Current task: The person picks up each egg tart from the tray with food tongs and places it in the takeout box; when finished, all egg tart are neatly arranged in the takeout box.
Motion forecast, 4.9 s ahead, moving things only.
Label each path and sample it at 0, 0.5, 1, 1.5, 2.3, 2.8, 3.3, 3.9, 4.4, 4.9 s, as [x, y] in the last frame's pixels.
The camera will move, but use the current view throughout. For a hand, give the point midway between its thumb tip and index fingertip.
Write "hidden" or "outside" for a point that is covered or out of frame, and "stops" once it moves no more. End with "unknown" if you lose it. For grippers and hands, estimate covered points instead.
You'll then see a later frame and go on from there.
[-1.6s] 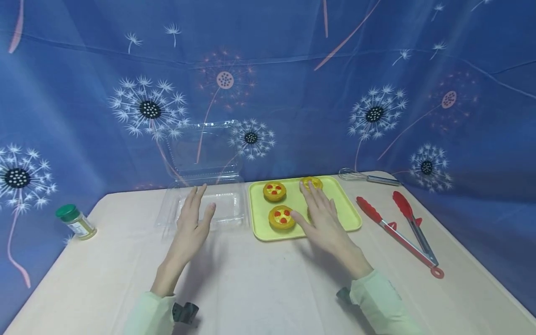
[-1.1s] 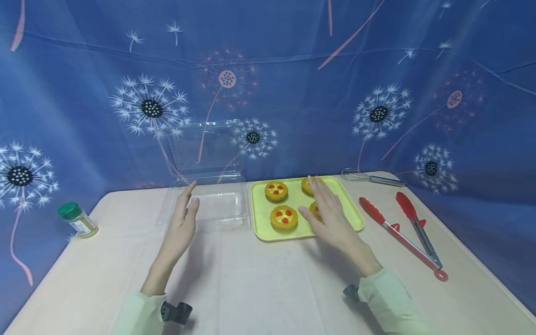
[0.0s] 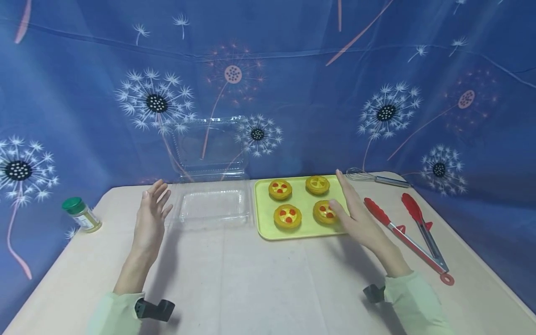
red-tipped metal tongs: [413, 234] [413, 234] [413, 234] [413, 234] [413, 234] [413, 234] [406, 229] [407, 229] [409, 228] [384, 201]
left hand: [156, 184] [137, 190] [139, 194] [148, 203] [165, 210] stops
right hand: [338, 186] [357, 185] [374, 184] [391, 186] [413, 192] [419, 198] [434, 227] [419, 247] [424, 243] [397, 213]

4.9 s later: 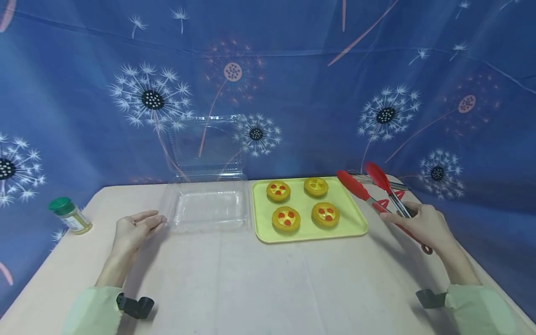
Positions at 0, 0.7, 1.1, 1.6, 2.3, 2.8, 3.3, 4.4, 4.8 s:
red-tipped metal tongs: [389, 205] [360, 198] [357, 198] [356, 197] [354, 196] [350, 195] [335, 194] [282, 203] [262, 207]
egg tart with yellow fruit: [316, 187] [316, 187] [316, 187] [316, 187] [316, 186] [312, 182] [292, 179] [239, 191] [220, 197]
right hand: [397, 216] [369, 209] [364, 208] [363, 204] [362, 202] [361, 202] [338, 201] [284, 207] [270, 216]

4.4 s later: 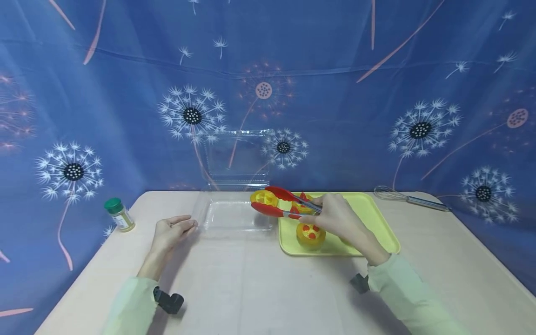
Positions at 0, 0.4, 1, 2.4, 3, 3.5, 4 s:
red-tipped metal tongs: [303, 210] [285, 214] [266, 214] [243, 214] [249, 208] [267, 201] [312, 202]
egg tart with yellow fruit: [265, 200] [247, 205] [230, 210] [214, 216] stops
right hand: [308, 218] [293, 225] [274, 225] [256, 218] [262, 214] [277, 202] [321, 203]

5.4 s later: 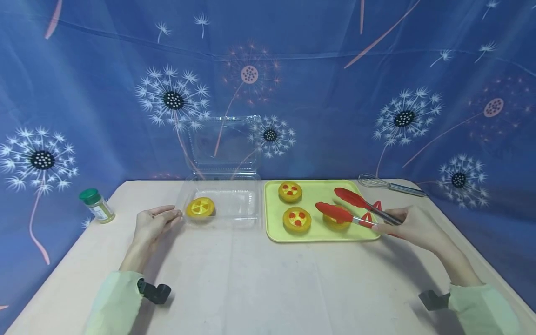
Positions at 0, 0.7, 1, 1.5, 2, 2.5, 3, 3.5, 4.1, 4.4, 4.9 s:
red-tipped metal tongs: [371, 217] [375, 227] [374, 228] [374, 230] [374, 226] [363, 217] [333, 214] [293, 209] [265, 202] [260, 201] [253, 200]
egg tart with red fruit: [337, 219] [337, 219] [337, 219] [338, 216] [338, 210] [325, 200] [296, 197] [255, 196] [232, 195] [230, 196] [226, 197]
right hand: [384, 221] [390, 232] [388, 232] [389, 234] [388, 230] [375, 220] [345, 217] [303, 213] [278, 213] [272, 211] [265, 207]

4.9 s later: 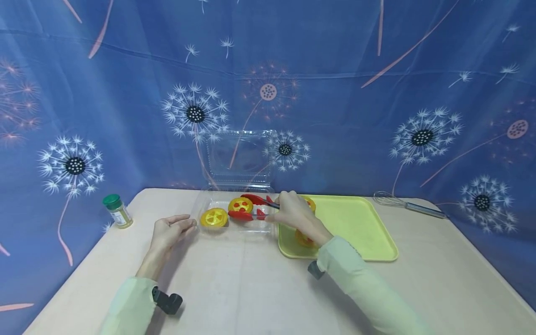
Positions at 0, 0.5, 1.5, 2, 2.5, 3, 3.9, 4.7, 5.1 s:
red-tipped metal tongs: [267, 211] [265, 210] [279, 204] [307, 201] [333, 211] [336, 216] [332, 214] [310, 208] [292, 213]
egg tart with red fruit: [309, 205] [309, 205] [309, 205] [309, 205] [309, 205] [309, 205] [304, 203] [274, 196] [258, 202]
right hand: [279, 219] [275, 219] [284, 210] [317, 204] [344, 221] [348, 227] [344, 226] [316, 215] [301, 224]

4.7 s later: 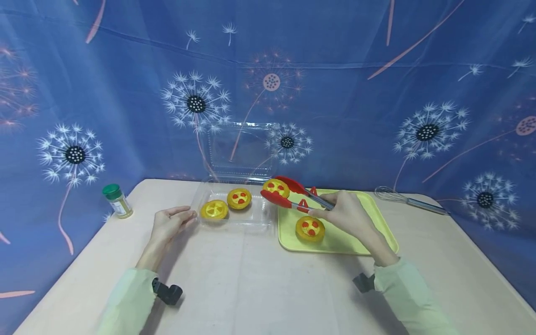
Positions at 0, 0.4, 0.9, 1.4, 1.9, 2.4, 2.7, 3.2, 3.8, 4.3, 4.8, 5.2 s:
red-tipped metal tongs: [312, 203] [293, 208] [284, 207] [283, 204] [277, 205] [276, 204] [277, 202] [278, 201] [278, 200] [281, 200] [307, 199] [344, 222]
egg tart with red fruit: [276, 191] [259, 196] [255, 203] [257, 204] [252, 204] [250, 202] [253, 202] [255, 199] stops
right hand: [317, 209] [302, 219] [295, 218] [295, 213] [286, 214] [285, 214] [286, 213] [286, 210] [287, 210] [287, 209] [315, 202] [352, 226]

